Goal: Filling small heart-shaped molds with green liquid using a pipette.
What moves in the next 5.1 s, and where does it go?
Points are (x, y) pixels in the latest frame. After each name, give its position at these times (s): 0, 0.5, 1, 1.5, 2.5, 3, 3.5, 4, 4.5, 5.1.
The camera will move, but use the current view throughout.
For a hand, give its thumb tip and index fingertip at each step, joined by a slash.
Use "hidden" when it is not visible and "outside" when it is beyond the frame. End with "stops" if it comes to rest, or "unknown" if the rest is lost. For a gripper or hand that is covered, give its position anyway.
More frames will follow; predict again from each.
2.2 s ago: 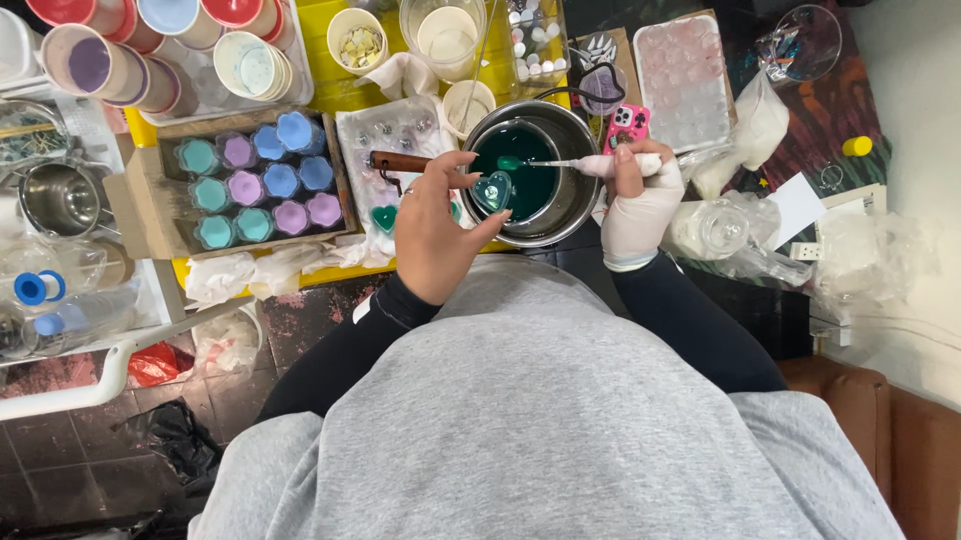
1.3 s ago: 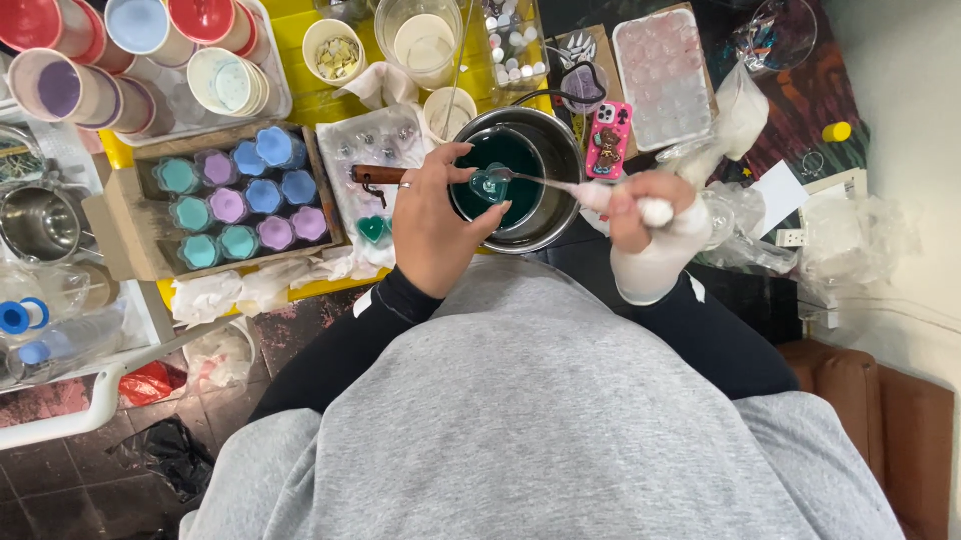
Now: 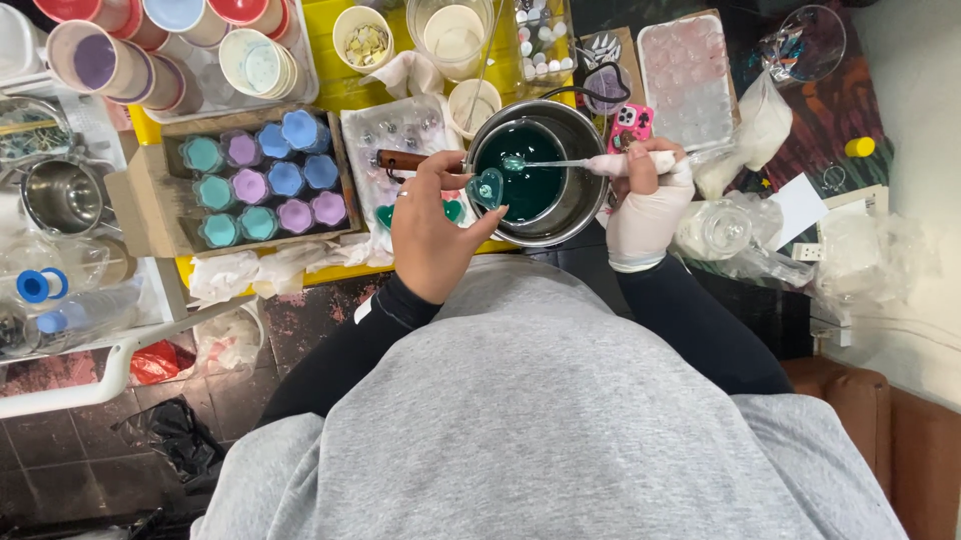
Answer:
small clear heart-shaped mold: (485, 189) (513, 189) (515, 190) (505, 192) (498, 199) (515, 197) (513, 194) stops
long metal spoon with white wrapped handle: (592, 164) (621, 178) (603, 227) (602, 209) (609, 158) (613, 199) (601, 214) (611, 167) (610, 160) (602, 201)
left hand: (500, 210)/(459, 154) (526, 212)/(493, 150) (527, 213)/(496, 150) (518, 216)/(483, 152) (513, 223)/(476, 162) (528, 218)/(496, 158) (526, 217)/(491, 155) (519, 217)/(481, 156) (516, 217)/(479, 159) (518, 215)/(487, 154)
right hand: (638, 149)/(640, 149) (678, 167)/(681, 168) (617, 240)/(640, 249) (637, 216)/(648, 212) (664, 139)/(664, 143) (653, 196)/(660, 197) (627, 221)/(641, 222) (649, 163)/(656, 156) (661, 145)/(662, 148) (640, 202)/(647, 203)

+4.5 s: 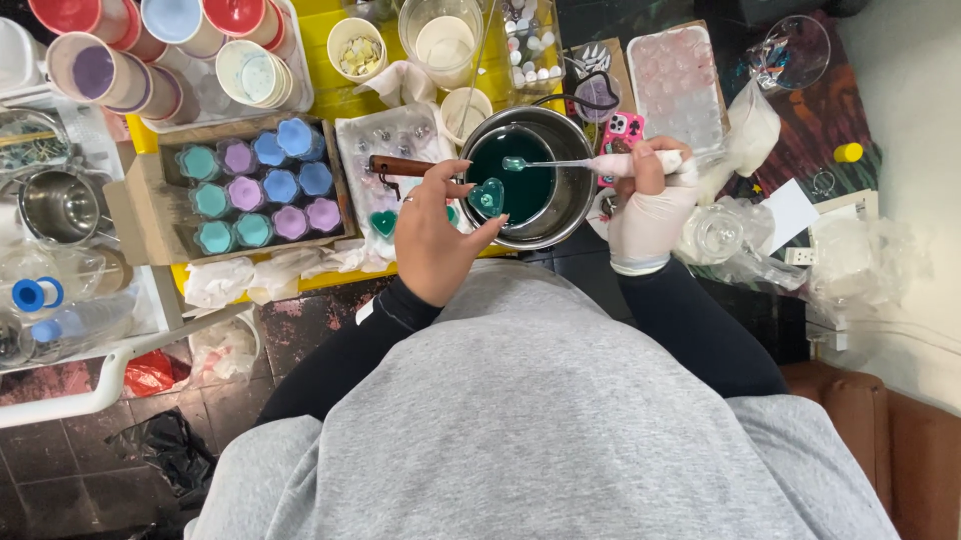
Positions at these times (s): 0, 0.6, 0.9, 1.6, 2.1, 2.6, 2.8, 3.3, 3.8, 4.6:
long metal spoon with white wrapped handle: (595, 164) (585, 204) (573, 227) (574, 171) (592, 164) (581, 210) (572, 230) (591, 179) (583, 158) (576, 215)
right hand: (644, 148)/(646, 151) (623, 206)/(629, 206) (590, 241)/(603, 243) (608, 160)/(610, 158) (644, 147)/(649, 151) (616, 215)/(626, 214) (593, 247)/(609, 248) (627, 179)/(636, 179) (629, 139)/(629, 142) (605, 222)/(620, 221)

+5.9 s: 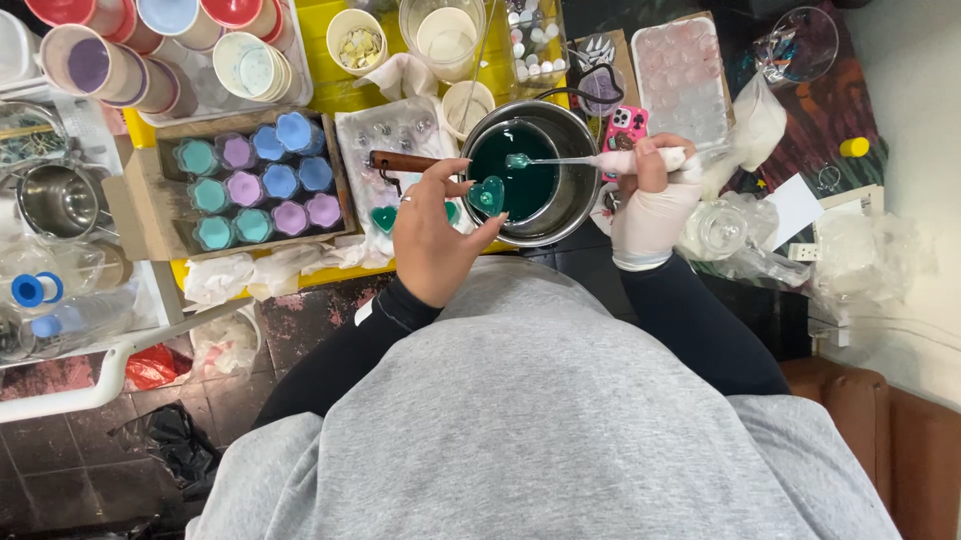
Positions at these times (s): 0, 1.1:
long metal spoon with white wrapped handle: (598, 160) (597, 217)
left hand: (499, 218)/(463, 162) (515, 220)/(483, 157)
right hand: (649, 143)/(650, 145) (630, 228)/(640, 231)

